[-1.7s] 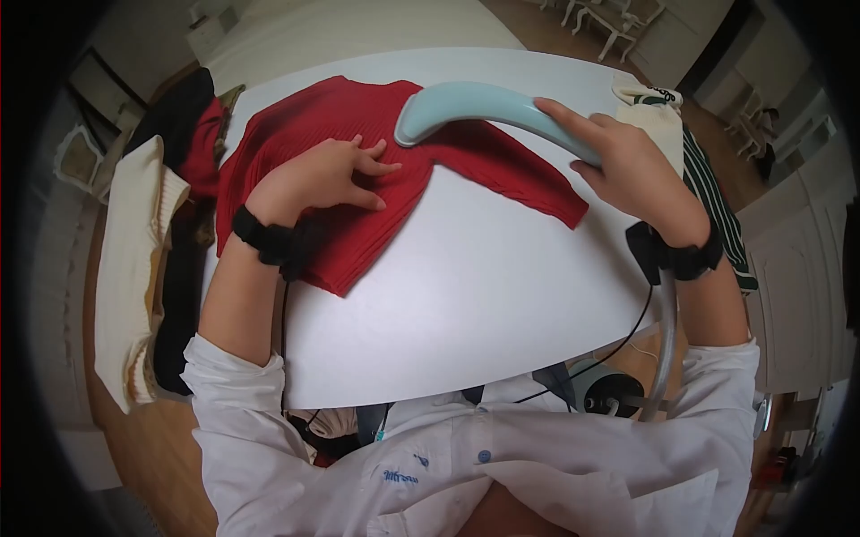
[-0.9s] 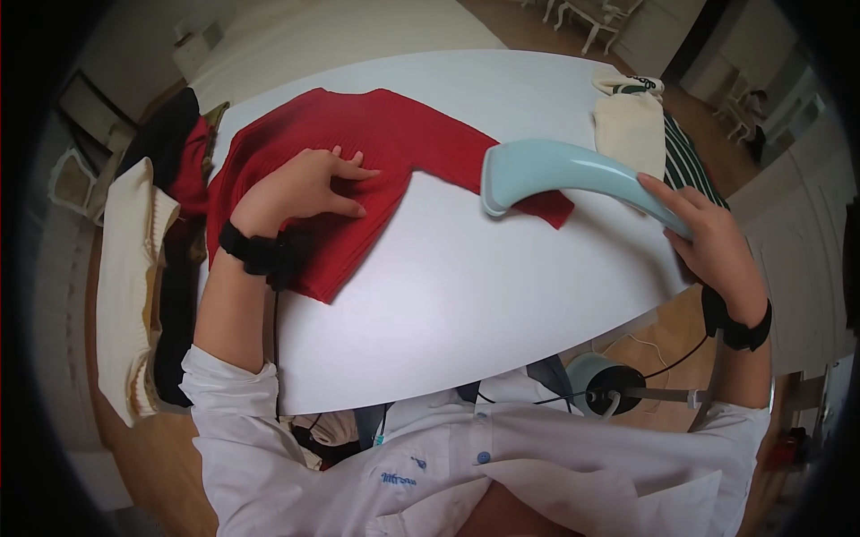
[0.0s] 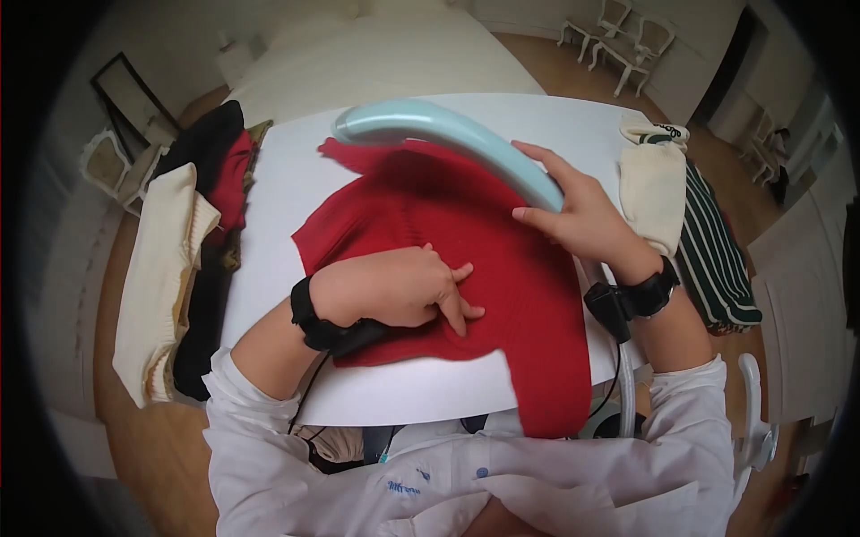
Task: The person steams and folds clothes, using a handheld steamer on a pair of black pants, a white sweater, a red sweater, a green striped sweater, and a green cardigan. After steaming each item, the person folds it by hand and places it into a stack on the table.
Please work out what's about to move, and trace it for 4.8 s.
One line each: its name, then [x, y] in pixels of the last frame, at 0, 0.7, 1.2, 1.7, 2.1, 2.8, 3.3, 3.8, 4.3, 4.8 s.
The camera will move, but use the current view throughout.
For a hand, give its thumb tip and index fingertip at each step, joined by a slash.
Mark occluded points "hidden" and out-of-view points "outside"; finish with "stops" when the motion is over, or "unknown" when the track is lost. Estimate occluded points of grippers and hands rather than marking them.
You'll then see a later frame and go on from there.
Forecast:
light blue handheld steamer: [457, 132] [477, 131] [478, 146] [473, 139] [509, 145] [448, 153] [349, 112] [393, 128] [519, 185] [379, 118]
red ribbed sweater: [450, 262] [438, 282] [433, 290] [440, 290] [437, 288] [424, 289] [414, 286] stops
left hand: [430, 312]/[459, 328] [370, 226]/[383, 202] [336, 241]/[349, 224] [391, 241]/[412, 213] [384, 237]/[396, 220] [417, 282]/[403, 274] stops
right hand: [526, 210]/[523, 145] [538, 209]/[536, 146] [531, 215]/[526, 157] [519, 208]/[518, 154] [584, 222]/[570, 163] [534, 205]/[496, 150] [409, 123]/[374, 97] [491, 150]/[441, 107] [634, 251]/[582, 178] [475, 130]/[415, 98]

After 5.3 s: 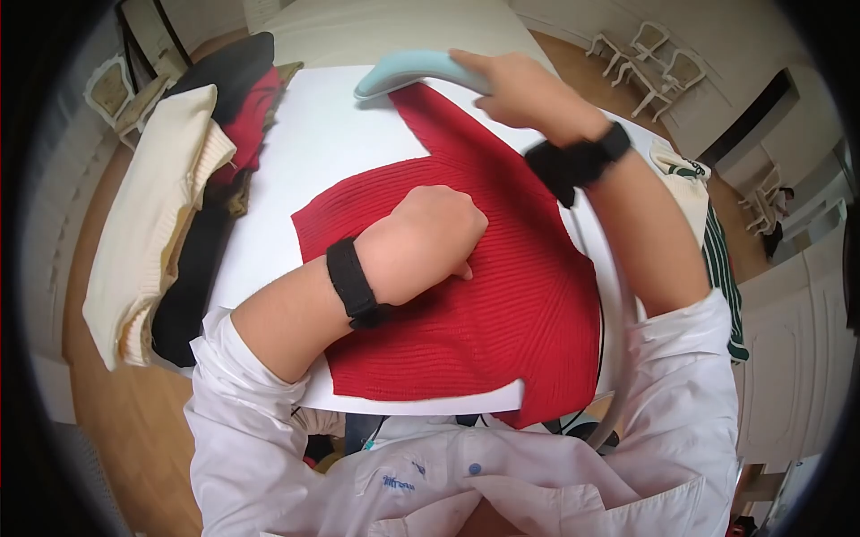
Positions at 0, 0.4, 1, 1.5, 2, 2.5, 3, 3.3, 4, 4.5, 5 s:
light blue handheld steamer: [430, 64] [588, 172] [464, 93] [438, 62] [588, 81] [606, 101] [671, 127] stops
red ribbed sweater: [450, 275] [451, 277] [453, 274] [453, 274] [457, 268] [446, 223] [457, 215] [445, 201] [566, 83] [798, 236] [532, 170]
left hand: [459, 264]/[449, 246] [459, 262]/[447, 246] [459, 269]/[449, 246] [460, 269]/[448, 244] [457, 256]/[449, 241] [428, 197]/[429, 175] [501, 227]/[503, 208] [563, 250]/[551, 223] [405, 23]/outside unknown
right hand: [491, 100]/[455, 53] [678, 236]/[649, 166] [539, 136]/[499, 82] [480, 94]/[447, 51] [602, 119]/[603, 85] [620, 137]/[622, 120] [528, 147]/[507, 124] [526, 151]/[506, 139] [616, 56]/[619, 27] [805, 107]/[810, 97] [625, 66]/[633, 39]

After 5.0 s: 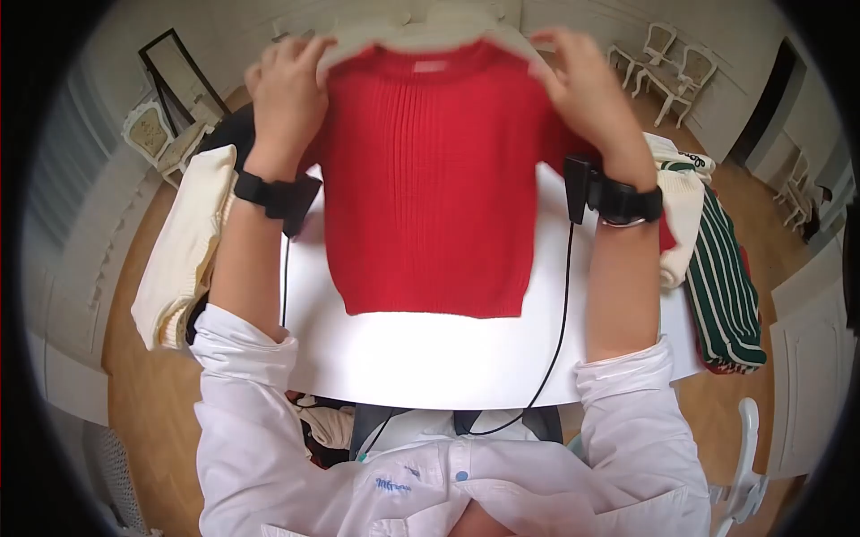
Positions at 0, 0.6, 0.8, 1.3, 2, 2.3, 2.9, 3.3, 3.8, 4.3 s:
red ribbed sweater: [433, 185] [425, 202] [422, 202] [421, 205] [415, 204] [409, 205] [426, 201] [427, 207] [441, 228] [438, 227]
left hand: [322, 70]/[327, 43] [314, 185]/[312, 172] [296, 164]/[292, 161] [288, 145]/[282, 127] [316, 118]/[298, 106] [333, 113]/[299, 101] [382, 169]/[385, 132] [369, 188]/[374, 174] [388, 198]/[391, 181] [360, 169]/[361, 164]
right hand: [536, 69]/[541, 39] [563, 188]/[571, 177] [576, 166]/[578, 161] [551, 136]/[570, 134] [539, 113]/[559, 114] [482, 79]/[470, 78] [475, 173]/[461, 147] [498, 176]/[467, 156] [499, 188]/[480, 175] [490, 188]/[479, 171]

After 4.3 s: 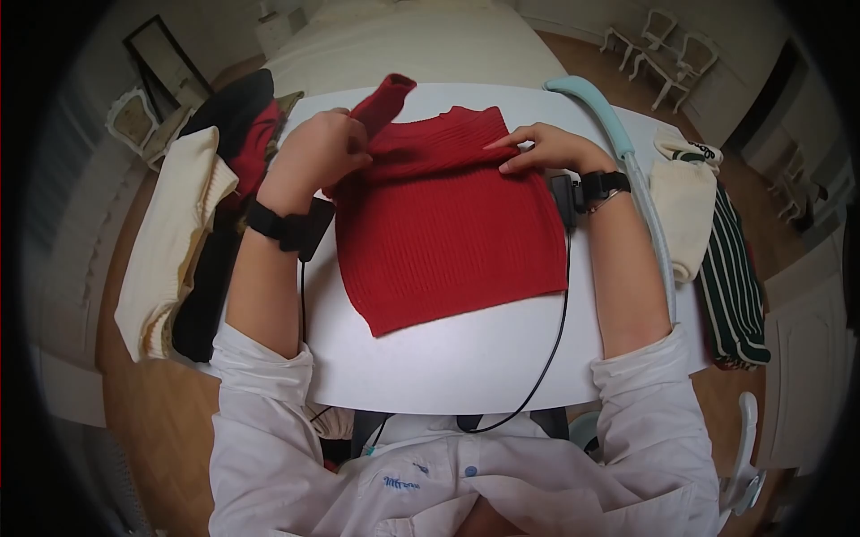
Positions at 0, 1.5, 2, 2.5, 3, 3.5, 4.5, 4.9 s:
red ribbed sweater: [449, 215] [451, 216] [454, 220] [454, 260] [452, 246] [448, 279] [456, 278] [447, 299]
left hand: [358, 149]/[359, 144] [367, 184]/[371, 148] [372, 173]/[372, 143] [374, 186]/[358, 137] [365, 153]/[356, 135] [344, 315]/[361, 291] [358, 240]/[341, 208] [357, 285]/[332, 267]
right hand: [502, 172]/[488, 152] [478, 130]/[486, 121] [487, 163]/[479, 148] [487, 182]/[484, 118] [502, 161]/[506, 139] [570, 276]/[556, 268] [532, 241]/[564, 224] [535, 278]/[559, 237]

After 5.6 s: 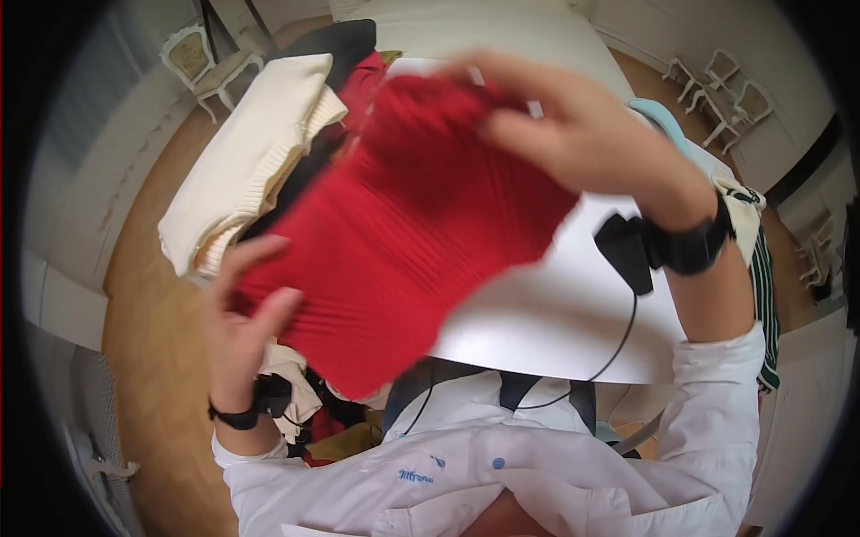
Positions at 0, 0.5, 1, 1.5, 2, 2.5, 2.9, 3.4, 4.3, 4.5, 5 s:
red ribbed sweater: [396, 228] [237, 147] [260, 136] [277, 130] stops
small folded cream garment: [743, 228] [743, 228] [743, 228] [743, 228] [743, 228] [743, 228] [743, 228] [743, 228] [753, 225] [783, 188] [756, 191]
left hand: [281, 290]/[265, 239] [185, 182]/[180, 172] [233, 194]/[230, 154] [313, 288]/[317, 220] [544, 308]/[555, 264] [541, 172]/[535, 140] [496, 170]/[492, 134] stops
right hand: [497, 115]/[434, 75] [297, 109]/[286, 70] [545, 249]/[525, 210] [739, 269]/[740, 226] [745, 296]/[759, 264] [749, 301]/[771, 267] [750, 299]/[767, 292] [762, 282]/[771, 277] [764, 212]/[763, 213] [801, 181]/[794, 182] [753, 260]/[765, 262]

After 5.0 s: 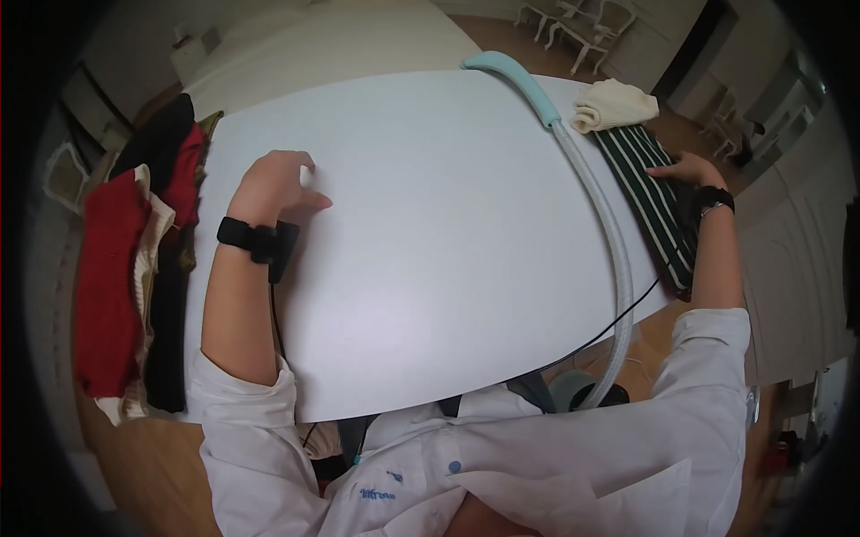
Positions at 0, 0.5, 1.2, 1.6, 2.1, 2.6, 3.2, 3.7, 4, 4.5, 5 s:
green sweater with white stripes: [652, 201] [665, 208] [689, 157] [381, 269] [394, 247] [369, 159] hidden [389, 201] [386, 199] [402, 190] [393, 199]
left hand: [319, 206]/[305, 170] [318, 206]/[305, 172] [319, 205]/[305, 172] [260, 138]/[246, 139] [277, 201]/[269, 160] [192, 70]/[186, 65] unknown
right hand: [651, 171]/[667, 166] [697, 211]/[702, 198] unknown

